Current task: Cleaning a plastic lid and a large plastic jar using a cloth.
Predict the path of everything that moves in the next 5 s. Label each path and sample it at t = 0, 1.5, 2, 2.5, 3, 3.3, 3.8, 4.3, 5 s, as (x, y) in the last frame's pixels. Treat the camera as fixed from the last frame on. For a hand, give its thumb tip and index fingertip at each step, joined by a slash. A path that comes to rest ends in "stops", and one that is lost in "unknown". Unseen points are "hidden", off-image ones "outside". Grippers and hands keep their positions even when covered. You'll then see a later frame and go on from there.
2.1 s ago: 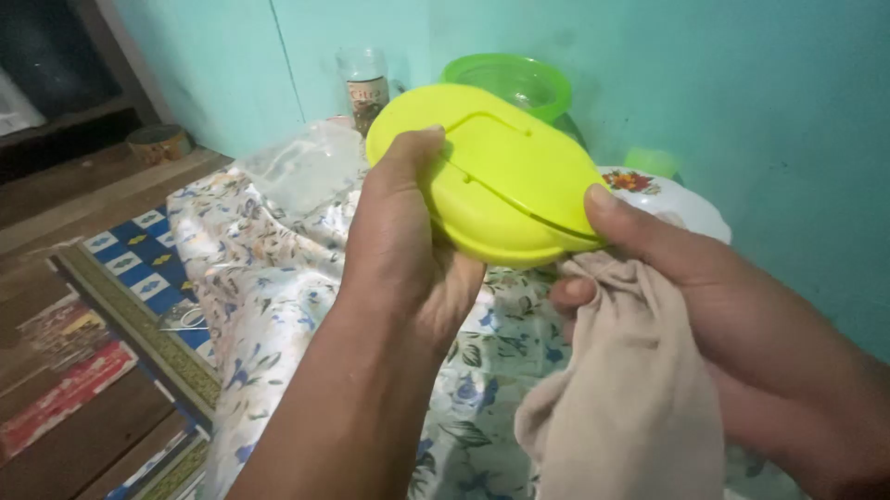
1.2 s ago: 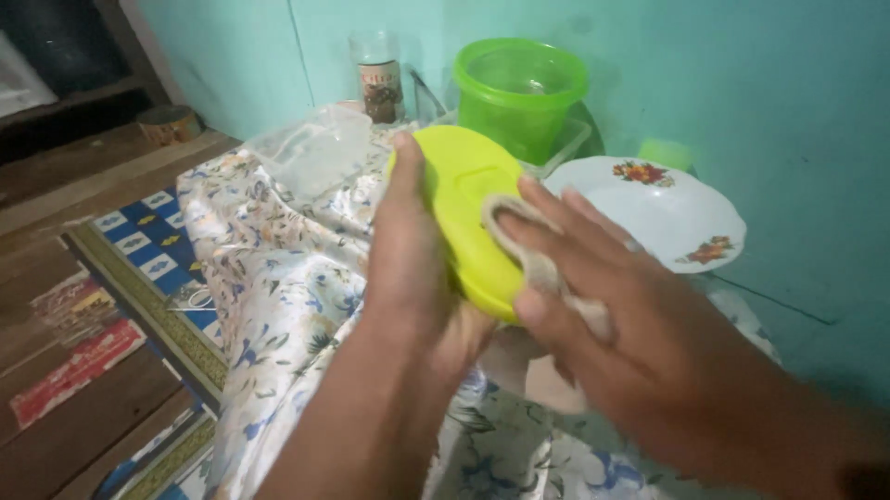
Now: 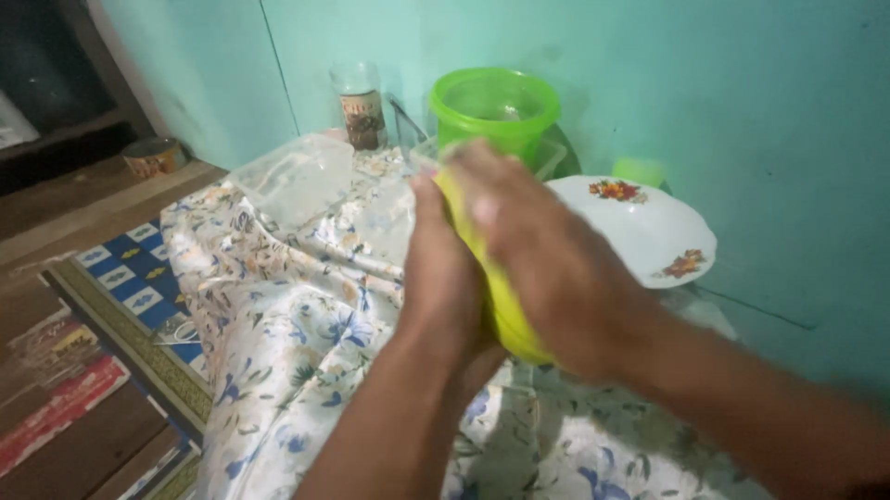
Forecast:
yellow-green oval plastic lid: (494, 278) (511, 252) (486, 255) (469, 240) (440, 217) (490, 253) (449, 177) (455, 211) (469, 140)
beige cloth: (466, 156) (584, 197) (475, 146) (465, 182) (457, 190) (427, 96) (494, 198) (507, 233) (530, 204)
left hand: (418, 170)/(513, 164) (419, 163)/(511, 159) (419, 150)/(510, 151) (395, 164)/(476, 147) (393, 157)/(478, 140) (384, 115)/(498, 99) (385, 112)/(469, 108) (432, 133)/(479, 146) (453, 69)/(491, 67)
right hand: (496, 205)/(465, 156) (599, 82)/(566, 114) (474, 181)/(485, 143) (499, 182)/(476, 205) (483, 175)/(451, 192) (421, 124)/(428, 99) (501, 153)/(502, 156) (485, 128)/(459, 166) (521, 96)/(522, 101)

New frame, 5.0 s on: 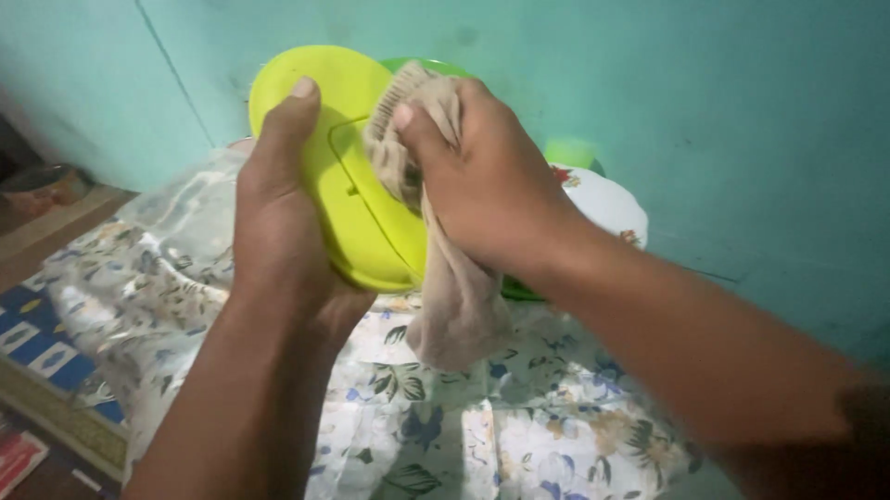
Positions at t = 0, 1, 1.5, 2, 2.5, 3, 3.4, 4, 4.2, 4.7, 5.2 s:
yellow-green oval plastic lid: (348, 169) (360, 186) (349, 181) (322, 165) (289, 156) (229, 121) (327, 176) (414, 225) (380, 242) (414, 281) (391, 232)
beige cloth: (438, 229) (451, 223) (440, 231) (424, 264) (413, 281) (401, 284) (480, 205) (467, 294) (435, 317) (413, 195) (417, 184)
left hand: (301, 88)/(360, 76) (316, 104)/(374, 93) (308, 99)/(358, 107) (254, 81)/(310, 91) (194, 66)/(285, 57) (101, 45)/(188, 19) (226, 99)/(334, 90) (390, 143)/(405, 171) (364, 157)/(417, 168) (371, 174)/(402, 194) (389, 151)/(426, 183)
right hand: (403, 109)/(413, 110) (431, 109)/(398, 133) (419, 106)/(396, 140) (420, 144)/(386, 163) (419, 142)/(389, 165) (402, 184)/(374, 219) (552, 68)/(465, 95) (438, 142)/(403, 167) (397, 208)/(389, 189) (381, 202)/(390, 183) (430, 207)/(391, 221)

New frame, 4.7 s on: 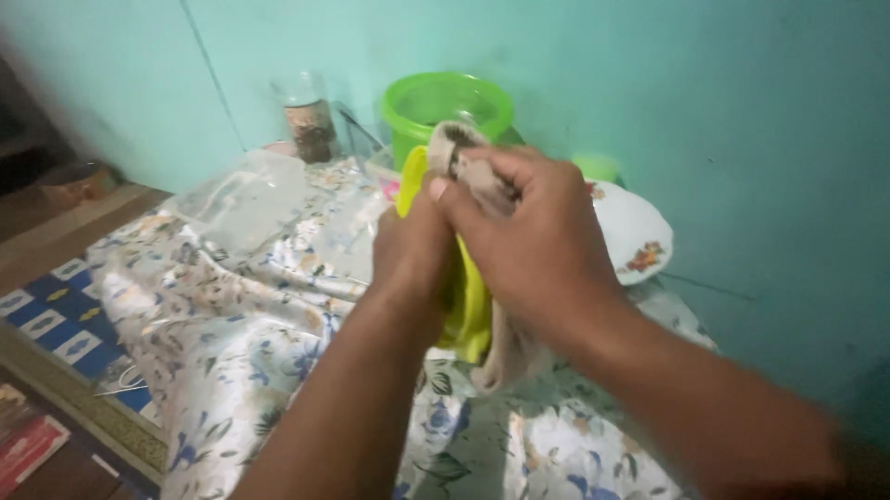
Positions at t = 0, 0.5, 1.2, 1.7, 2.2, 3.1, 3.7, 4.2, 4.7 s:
yellow-green oval plastic lid: (462, 271) (443, 224) (492, 256) (431, 231) (497, 250) (425, 208) (409, 224) (435, 255) (449, 232)
beige cloth: (476, 187) (483, 176) (547, 84) (533, 117) (463, 104) (465, 152) (458, 235) (419, 189) (456, 125)
left hand: (432, 169)/(451, 191) (449, 148)/(476, 181) (467, 168)/(494, 199) (406, 157)/(429, 189) (465, 169)/(417, 196) (435, 164)/(389, 168) (394, 155)/(410, 185) (453, 182)/(470, 211) (431, 170)/(451, 161)
right hand: (450, 191)/(452, 177) (499, 195)/(452, 211) (518, 85)/(495, 91) (594, 77)/(552, 77) (500, 97)/(446, 114) (478, 138)/(436, 189) (454, 256)/(425, 250) (441, 191)/(411, 192) (473, 133)/(447, 140)

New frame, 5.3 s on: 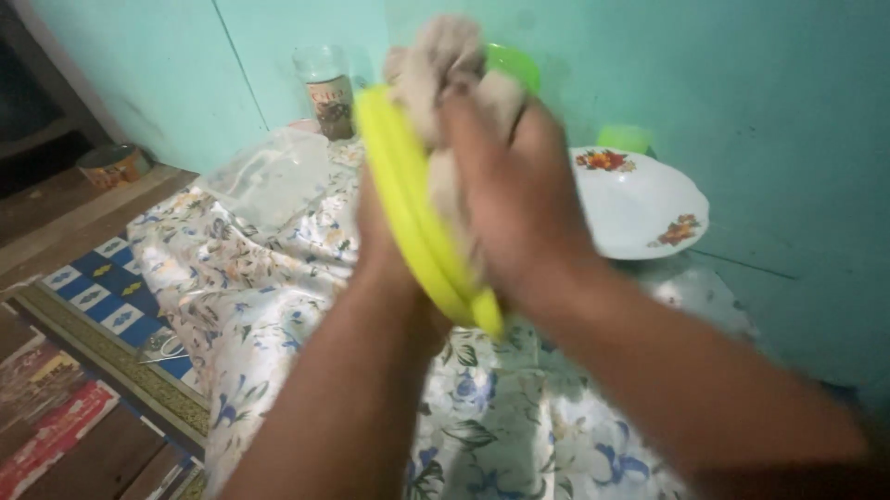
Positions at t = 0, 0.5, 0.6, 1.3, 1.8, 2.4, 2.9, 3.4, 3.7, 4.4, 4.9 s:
yellow-green oval plastic lid: (417, 211) (390, 164) (360, 226) (373, 263) (396, 252) (444, 181) (439, 213) (409, 273) (398, 246) (390, 229) (376, 215)
beige cloth: (448, 104) (440, 81) (391, 153) (373, 146) (448, 140) (562, 155) (573, 102) (444, 198) (475, 250) (485, 226) (458, 214)
left hand: (414, 88)/(457, 61) (318, 28)/(437, 25) (327, 72)/(401, 65) (297, 163)/(365, 121) (300, 143)/(375, 132) (318, 162)/(414, 156) (337, 145)/(482, 147) (365, 160)/(458, 199) (432, 165)/(412, 185) (398, 105)/(429, 168) (362, 83)/(447, 167)
right hand: (454, 92)/(429, 122) (436, 61)/(414, 38) (418, 102)/(417, 51) (368, 157)/(371, 150) (435, 134)/(417, 154) (514, 130)/(518, 155) (573, 19)/(551, 40) (419, 215)/(422, 203) (466, 145)/(415, 182) (453, 162)/(424, 180) (428, 191)/(419, 204)

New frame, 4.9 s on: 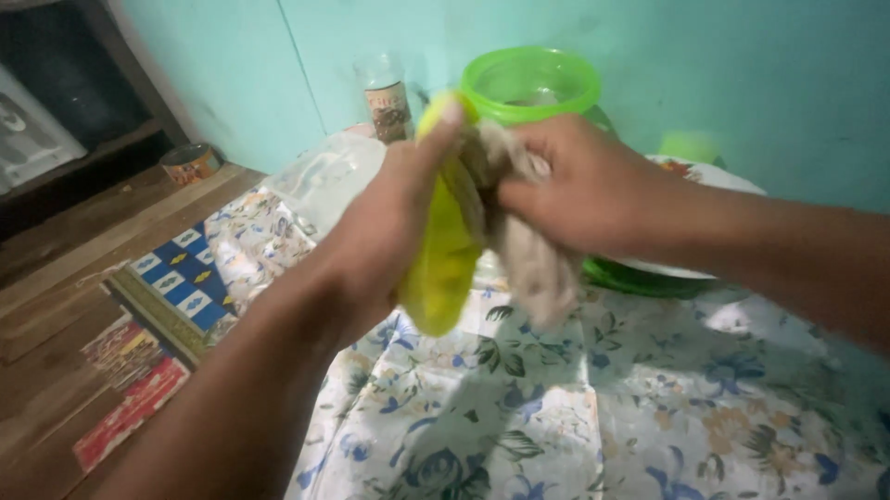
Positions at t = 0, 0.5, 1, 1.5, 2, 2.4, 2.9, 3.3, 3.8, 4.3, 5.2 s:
yellow-green oval plastic lid: (442, 222) (408, 252) (421, 200) (448, 175) (451, 271) (426, 282) (429, 284) (433, 236) (422, 137) (414, 186) (380, 183)
beige cloth: (517, 222) (485, 227) (555, 229) (518, 204) (452, 188) (457, 232) (469, 277) (455, 243) (418, 209) (444, 274) (548, 220)
left hand: (438, 103)/(509, 177) (383, 107)/(457, 163) (469, 87)/(453, 110) (456, 8)/(544, 88) (370, 97)/(508, 118) (390, 118)/(504, 140) (406, 151)/(504, 219) (428, 109)/(507, 180) (374, 46)/(459, 112) (323, 100)/(406, 107) (271, 111)/(385, 104)
right hand: (490, 200)/(479, 211) (476, 239)/(452, 221) (509, 132)/(483, 156) (495, 122)/(456, 138) (435, 185)/(439, 215) (447, 188)/(459, 142) (471, 254)/(473, 238) (447, 224)/(440, 217) (411, 238)/(405, 253) (436, 271)/(425, 263) (566, 158)/(531, 176)

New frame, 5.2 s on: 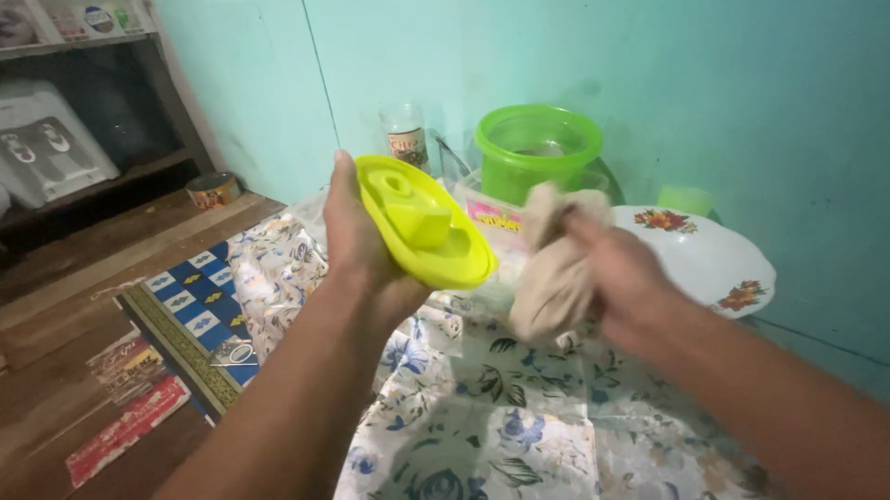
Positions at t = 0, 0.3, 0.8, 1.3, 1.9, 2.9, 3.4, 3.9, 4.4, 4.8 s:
yellow-green oval plastic lid: (421, 222) (451, 182) (522, 200) (472, 296) (473, 243) (479, 243) (479, 243) (479, 243) hidden hidden
beige cloth: (556, 264) (621, 268) (633, 308) (588, 339) (545, 323) (535, 382) (570, 402) (614, 292) (627, 359) (614, 392)
large clear plastic jar with orange wafer label: hidden hidden hidden hidden hidden (535, 150) (536, 108) (522, 85) (518, 173) (502, 196)
left hand: (333, 158)/(423, 157) (364, 135)/(423, 169) (437, 170)/(461, 196) (377, 238)/(439, 242) (433, 224)/(411, 220) (521, 158)/(531, 163) (533, 99)/(543, 90) (433, 40)/(423, 18) (456, 143)/(487, 163) (420, 168)/(502, 179)
right hand: (574, 212)/(543, 225) (640, 171)/(590, 205) (615, 211)/(586, 239) (546, 359)/(529, 329) (517, 259)/(522, 267) (503, 316)/(514, 297) (525, 334)/(534, 316) (667, 181)/(592, 217) (627, 193)/(588, 217) (575, 268)/(597, 210)

